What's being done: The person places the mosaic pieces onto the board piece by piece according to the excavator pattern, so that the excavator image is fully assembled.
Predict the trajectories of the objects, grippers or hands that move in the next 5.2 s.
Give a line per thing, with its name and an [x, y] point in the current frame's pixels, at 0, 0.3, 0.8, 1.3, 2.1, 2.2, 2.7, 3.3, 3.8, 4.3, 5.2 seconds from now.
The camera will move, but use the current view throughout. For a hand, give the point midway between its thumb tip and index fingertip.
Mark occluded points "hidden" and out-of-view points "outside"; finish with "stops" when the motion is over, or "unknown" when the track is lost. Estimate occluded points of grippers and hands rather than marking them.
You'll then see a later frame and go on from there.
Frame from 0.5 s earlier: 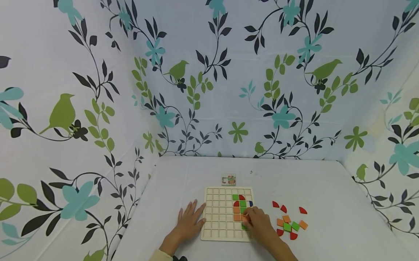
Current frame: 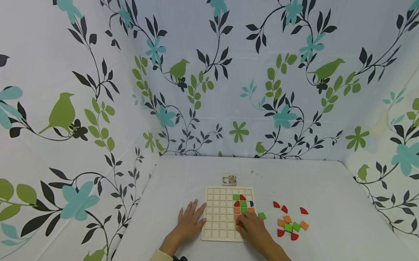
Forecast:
red quarter-circle tile: [276, 204] [276, 204] [276, 204] [275, 204] [269, 197] [269, 196] [266, 192] [253, 187] [232, 194] [230, 197] [229, 196]
right hand: [232, 226] [233, 227] [238, 223] [270, 206] [268, 197] [267, 196] [262, 192] [249, 186] [228, 195] [224, 198] [225, 198]

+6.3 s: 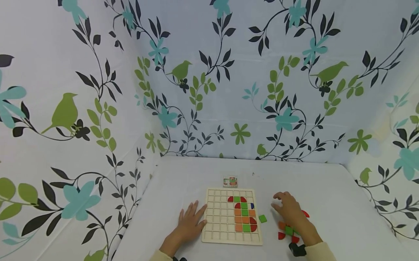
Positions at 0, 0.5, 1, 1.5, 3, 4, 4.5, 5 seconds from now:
orange square tile: hidden [288, 222] [286, 220] [290, 221] [257, 195] [231, 205] stops
right hand: [269, 202] [296, 211] [282, 215] [284, 220] [252, 195] [225, 208] stops

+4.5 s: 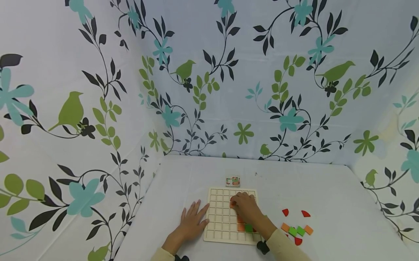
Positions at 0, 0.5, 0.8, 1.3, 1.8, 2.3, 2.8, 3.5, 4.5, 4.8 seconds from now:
orange square tile: [308, 230] [308, 230] [308, 230] [308, 230] [307, 226] [295, 213] [283, 202] [266, 202] [232, 210] [232, 211]
right hand: [228, 206] [230, 206] [251, 208] [302, 230] [301, 224] [290, 211] [278, 201] [260, 202] [227, 214] [227, 214]

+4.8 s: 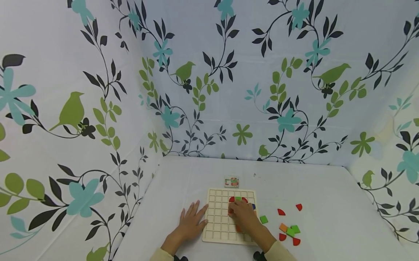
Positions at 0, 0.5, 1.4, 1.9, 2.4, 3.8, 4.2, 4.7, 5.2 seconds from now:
red quarter-circle tile: [281, 212] [281, 212] [283, 211] [280, 210] [279, 211] [235, 217] [232, 221] stops
right hand: [226, 214] [227, 214] [277, 210] [275, 209] [274, 210] [230, 218] stops

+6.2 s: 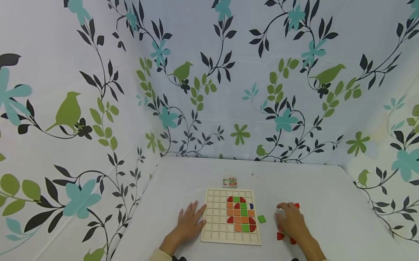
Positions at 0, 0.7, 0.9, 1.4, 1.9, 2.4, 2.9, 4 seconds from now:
red quarter-circle tile: [297, 205] [293, 203] [286, 205] [279, 212] [277, 215] [273, 209] [265, 205] [230, 225]
right hand: [271, 210] [286, 203] [278, 205] [272, 212] [270, 216] [267, 209] [260, 206] [225, 229]

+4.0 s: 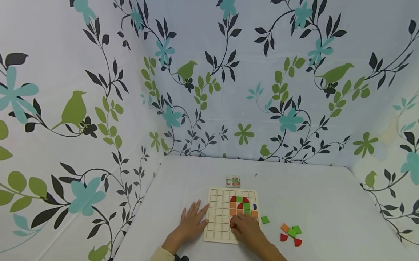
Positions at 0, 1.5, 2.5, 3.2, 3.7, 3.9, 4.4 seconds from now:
green square tile: [297, 230] [297, 230] [301, 231] [305, 229] [309, 229] [311, 230] [313, 229]
green square tile: [292, 233] hidden [299, 233] [301, 229] stops
right hand: [228, 229] [261, 220] [291, 230] [297, 228] [302, 228] [305, 229] [308, 227]

